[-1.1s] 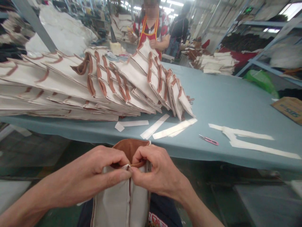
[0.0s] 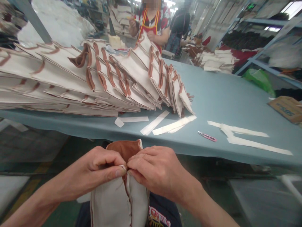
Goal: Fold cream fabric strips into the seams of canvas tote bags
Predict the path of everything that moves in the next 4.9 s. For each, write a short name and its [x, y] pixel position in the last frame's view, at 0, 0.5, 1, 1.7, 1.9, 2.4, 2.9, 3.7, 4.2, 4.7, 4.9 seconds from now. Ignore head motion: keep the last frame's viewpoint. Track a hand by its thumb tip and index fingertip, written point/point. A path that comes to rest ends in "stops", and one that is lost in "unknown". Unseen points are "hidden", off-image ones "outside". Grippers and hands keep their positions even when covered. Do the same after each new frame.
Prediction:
cream canvas tote bag with brown lining: [120, 190] [125, 192] [123, 191] [117, 192] [114, 193] [108, 195] [117, 190] [124, 184] [119, 184] [120, 180] [123, 180]
left hand: [126, 168]/[115, 182] [129, 172]/[123, 187] [123, 170]/[113, 179] [125, 172]/[110, 175] [125, 176]/[105, 178] [118, 170]/[107, 186] [118, 172]/[109, 182] unknown
right hand: [128, 166]/[131, 173] [140, 169]/[138, 176] [136, 169]/[137, 174] [128, 174]/[131, 173] [117, 180]/[132, 178] [111, 184]/[128, 180] [117, 180]/[127, 177] [128, 169]/[133, 168] [126, 165]/[133, 167] [122, 167]/[130, 167] [120, 166]/[130, 167]

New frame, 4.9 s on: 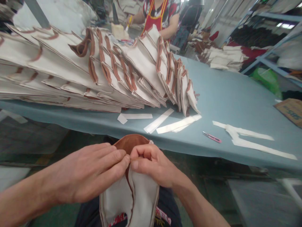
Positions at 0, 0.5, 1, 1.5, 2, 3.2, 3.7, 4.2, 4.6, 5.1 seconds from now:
cream canvas tote bag with brown lining: [130, 184] [136, 187] [139, 191] [135, 199] [131, 193] [134, 185] [147, 193] [136, 191] [137, 189] [133, 188]
left hand: [120, 167]/[130, 166] [121, 172]/[136, 169] [110, 177]/[138, 165] unknown
right hand: [127, 168]/[137, 168] [131, 155]/[144, 168] [135, 159]/[146, 169] [137, 182]/[150, 187] [135, 176]/[139, 185] [148, 162]/[153, 165] [146, 180]/[156, 183] [141, 160]/[150, 164] [140, 159]/[147, 164] [140, 161]/[144, 160]

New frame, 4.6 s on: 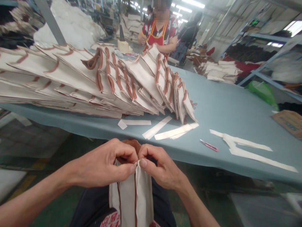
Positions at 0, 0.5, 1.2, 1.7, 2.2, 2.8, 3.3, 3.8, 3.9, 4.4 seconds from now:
cream canvas tote bag with brown lining: [132, 189] [128, 188] [132, 192] [127, 191] [128, 194] [126, 174] [130, 159] [108, 156] [106, 158] [106, 164]
left hand: [134, 168]/[128, 176] [134, 164]/[124, 180] [128, 167]/[123, 183] [137, 167]/[117, 180] [138, 169]/[125, 181] [136, 165]/[128, 181] [127, 151]/[119, 164] [107, 152]/[101, 163] [105, 151]/[99, 163] [118, 151]/[118, 154]
right hand: [136, 161]/[143, 167] [136, 163]/[140, 163] [138, 168]/[139, 176] [132, 168]/[138, 174] [138, 176]/[138, 169] [133, 175]/[134, 169] [142, 154]/[141, 156] [122, 125]/[125, 125] stops

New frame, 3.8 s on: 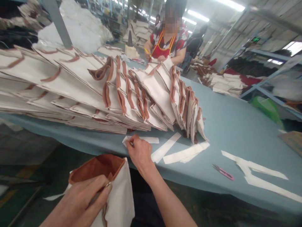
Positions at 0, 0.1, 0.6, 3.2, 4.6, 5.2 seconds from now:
cream canvas tote bag with brown lining: [111, 192] [108, 195] [107, 202] [137, 210] outside outside
cream fabric strip with folded end: [143, 139] [142, 140] [142, 141] [160, 210] outside outside
left hand: [110, 186]/[102, 203] [107, 184]/[99, 203] [123, 182]/[123, 186] [151, 225]/outside [154, 217]/outside [121, 203]/outside
right hand: [128, 143]/[130, 142] [128, 143]/[129, 144] [127, 142]/[128, 142] [159, 215]/outside [157, 226]/outside outside

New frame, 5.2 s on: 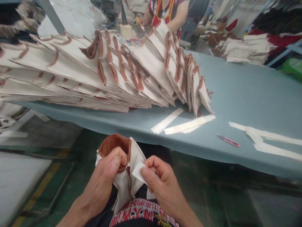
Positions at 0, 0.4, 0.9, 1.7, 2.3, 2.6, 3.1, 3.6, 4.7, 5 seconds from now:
cream canvas tote bag with brown lining: [122, 172] [116, 173] [113, 175] [141, 160] [141, 179] [141, 179] [142, 178] [142, 181] stops
cream fabric strip with folded end: [141, 173] [135, 172] [131, 179] [139, 175] [148, 180] [149, 177] [149, 174] [147, 172] [144, 174] [147, 174]
left hand: [119, 152]/[118, 173] [117, 165]/[112, 173] [109, 166]/[97, 180] [142, 149]/[129, 169] [146, 161]/[129, 183] [147, 162]/[129, 182] [148, 161]/[133, 181] [141, 169]/[138, 181] [137, 170]/[135, 182] [142, 172]/[140, 180]
right hand: [140, 165]/[144, 176] [135, 165]/[139, 176] [131, 173]/[135, 182] [135, 170]/[139, 178] [142, 174]/[147, 184] [143, 172]/[148, 184] [145, 170]/[154, 181] [142, 166]/[150, 175] [141, 167]/[148, 177] [141, 169]/[148, 177]

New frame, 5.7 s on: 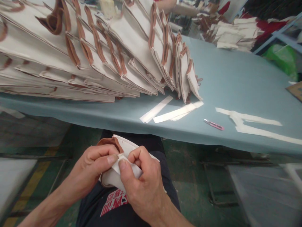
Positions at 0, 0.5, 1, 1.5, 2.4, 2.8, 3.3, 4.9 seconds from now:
cream canvas tote bag with brown lining: [120, 168] [121, 169] [119, 172] [121, 170] [120, 176] [121, 176] [123, 178] [126, 176]
cream fabric strip with folded end: [127, 166] [129, 166] [128, 168] [130, 167] [130, 173] [129, 175] [127, 177] [129, 172]
left hand: [118, 156]/[111, 174] [121, 154]/[107, 172] [121, 155]/[107, 173] [127, 167]/[118, 174] [122, 158]/[117, 169] [121, 164]/[114, 177] [114, 166]/[110, 175] [116, 159]/[117, 168]
right hand: [123, 159]/[129, 170] [122, 161]/[130, 169] [122, 164]/[130, 170] [123, 163]/[131, 170] [118, 158]/[125, 160] [134, 159]/[133, 144] [120, 175]/[128, 167] [122, 163]/[127, 166]

